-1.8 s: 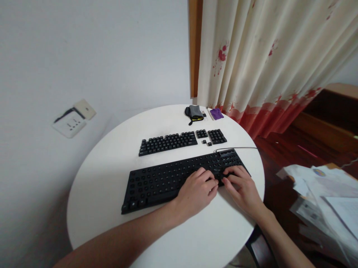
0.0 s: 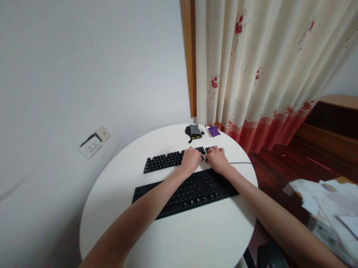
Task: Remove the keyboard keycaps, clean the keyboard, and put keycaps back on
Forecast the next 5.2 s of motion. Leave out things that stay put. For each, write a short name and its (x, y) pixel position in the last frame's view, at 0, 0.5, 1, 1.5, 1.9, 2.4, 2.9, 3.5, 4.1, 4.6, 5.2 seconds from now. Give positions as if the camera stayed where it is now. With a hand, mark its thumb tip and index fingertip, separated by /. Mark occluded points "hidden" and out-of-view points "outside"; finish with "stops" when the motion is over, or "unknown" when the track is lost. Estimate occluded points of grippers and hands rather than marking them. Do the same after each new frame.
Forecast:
small black keycap: (201, 157) (205, 166) (214, 188) hidden hidden hidden hidden hidden hidden hidden hidden
small black keycap: (206, 159) (215, 166) (222, 190) (221, 193) (219, 194) stops
left hand: (202, 158)/(204, 157) (207, 168)/(208, 167) (217, 189)/(218, 189) (217, 190)/(219, 192) (217, 192)/(219, 192) (216, 193)/(217, 195) (217, 193)/(217, 192) (213, 193)/(217, 193) stops
right hand: (207, 160)/(206, 160) (216, 166)/(214, 165) (225, 192)/(220, 188) (225, 195)/(220, 193) (225, 199)/(220, 192) stops

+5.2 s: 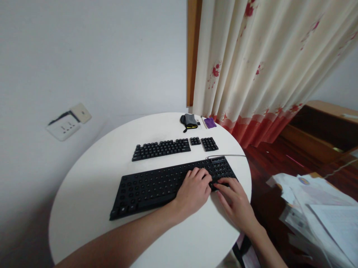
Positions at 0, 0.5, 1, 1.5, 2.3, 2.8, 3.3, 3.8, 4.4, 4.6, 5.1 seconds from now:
wide black keycap: (209, 149) (209, 149) (209, 148) (208, 151) (225, 177) (225, 181) hidden hidden hidden hidden hidden
small black keycap: hidden hidden (214, 148) (213, 151) (235, 168) (237, 176) (231, 180) stops
left hand: (208, 184)/(211, 183) (205, 159)/(209, 157) (208, 151)/(208, 150) (208, 154)/(208, 154) (227, 180)/(229, 182) (226, 182)/(229, 184) (228, 182)/(227, 185) (229, 182)/(226, 186) (227, 186)/(227, 184) (227, 186)/(227, 185) (224, 185)/(227, 183)
right hand: (220, 193)/(214, 185) (229, 164)/(223, 159) (220, 149)/(212, 147) (215, 151)/(213, 152) (237, 170)/(234, 166) (238, 177)/(235, 174) (236, 181)/(229, 180) (236, 181)/(229, 180) (236, 185)/(229, 178) (236, 185)/(229, 179) (238, 182)/(233, 178)

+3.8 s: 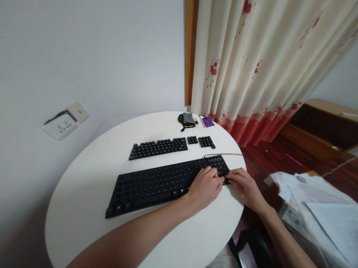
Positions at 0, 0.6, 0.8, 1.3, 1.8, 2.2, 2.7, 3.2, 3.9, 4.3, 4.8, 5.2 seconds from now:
long black keycap: (213, 146) (213, 146) (213, 146) (213, 146) (214, 146) (217, 146) (233, 172) (231, 177) stops
right hand: (231, 179)/(225, 179) (231, 184)/(224, 177) (232, 184)/(225, 178) (233, 181)/(229, 177) (216, 145)/(215, 145) (219, 148)/(218, 146) (236, 175)/(234, 172) (231, 177)/(230, 174) (229, 182)/(228, 176) (229, 182)/(228, 176) (229, 182)/(230, 175) (228, 180)/(230, 174)

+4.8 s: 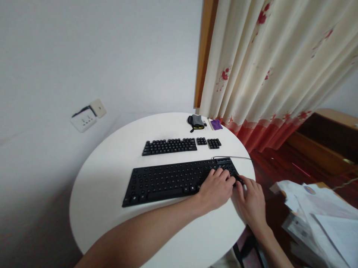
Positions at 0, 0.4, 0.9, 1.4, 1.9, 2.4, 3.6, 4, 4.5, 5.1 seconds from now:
black keyboard: (184, 179) (184, 179) (184, 179) (184, 179) (184, 179) (188, 179) (206, 175) stops
wide black keycap: (146, 153) (146, 153) (146, 153) (146, 153) (146, 153) (146, 153) (144, 156) (146, 159) stops
small black keycap: hidden hidden hidden hidden hidden hidden hidden (153, 157) (151, 160) (167, 170)
left hand: (234, 186)/(231, 184) (234, 186)/(231, 184) (233, 187)/(231, 185) (234, 187)/(231, 185) (208, 165)/(208, 166) (128, 179)/(130, 177) (146, 158)/(149, 154) (145, 160)/(148, 159) (144, 162)/(146, 162) (145, 162)/(147, 159)
right hand: (237, 183)/(238, 177) (236, 181)/(239, 176) (237, 181)/(239, 176) (238, 181)/(239, 176) (239, 181)/(239, 175) (240, 183)/(240, 175) (164, 159)/(160, 156) (154, 157)/(155, 158) (151, 160)/(152, 163) (169, 171)/(167, 171)

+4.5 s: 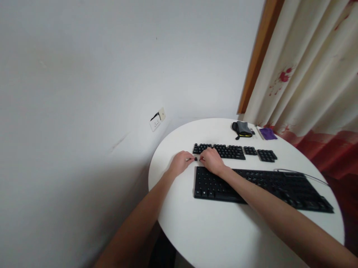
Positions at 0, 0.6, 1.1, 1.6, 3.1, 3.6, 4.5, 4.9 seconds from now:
wide black keycap: (195, 159) (197, 158) (204, 180) (204, 181) (201, 185) stops
small black keycap: (201, 159) (219, 171) (216, 175) (214, 176) (210, 183) (209, 187) stops
left hand: (194, 160)/(196, 160) (196, 160)/(197, 157) (202, 182)/(205, 181) (203, 186)/(206, 184) (203, 188)/(209, 162) (202, 185)/(208, 165) (202, 186)/(208, 165) (204, 182)/(207, 163)
right hand: (201, 159)/(201, 162) (220, 172)/(219, 172) (217, 177)/(215, 176) (215, 178)/(213, 178) (211, 185)/(210, 185) (210, 188)/(209, 192) (218, 184)/(208, 185) (217, 185)/(209, 190)

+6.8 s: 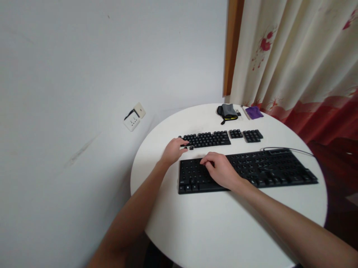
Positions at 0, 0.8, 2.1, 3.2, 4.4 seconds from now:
small black keycap: (186, 147) (186, 149) (188, 149) (197, 159) (198, 178)
small black keycap: (191, 147) (191, 147) (193, 149) (202, 159) (205, 159)
left hand: (187, 149)/(190, 144) (186, 151)/(189, 148) (193, 152)/(192, 148) (204, 165)/(206, 160) (197, 185)/(201, 180)

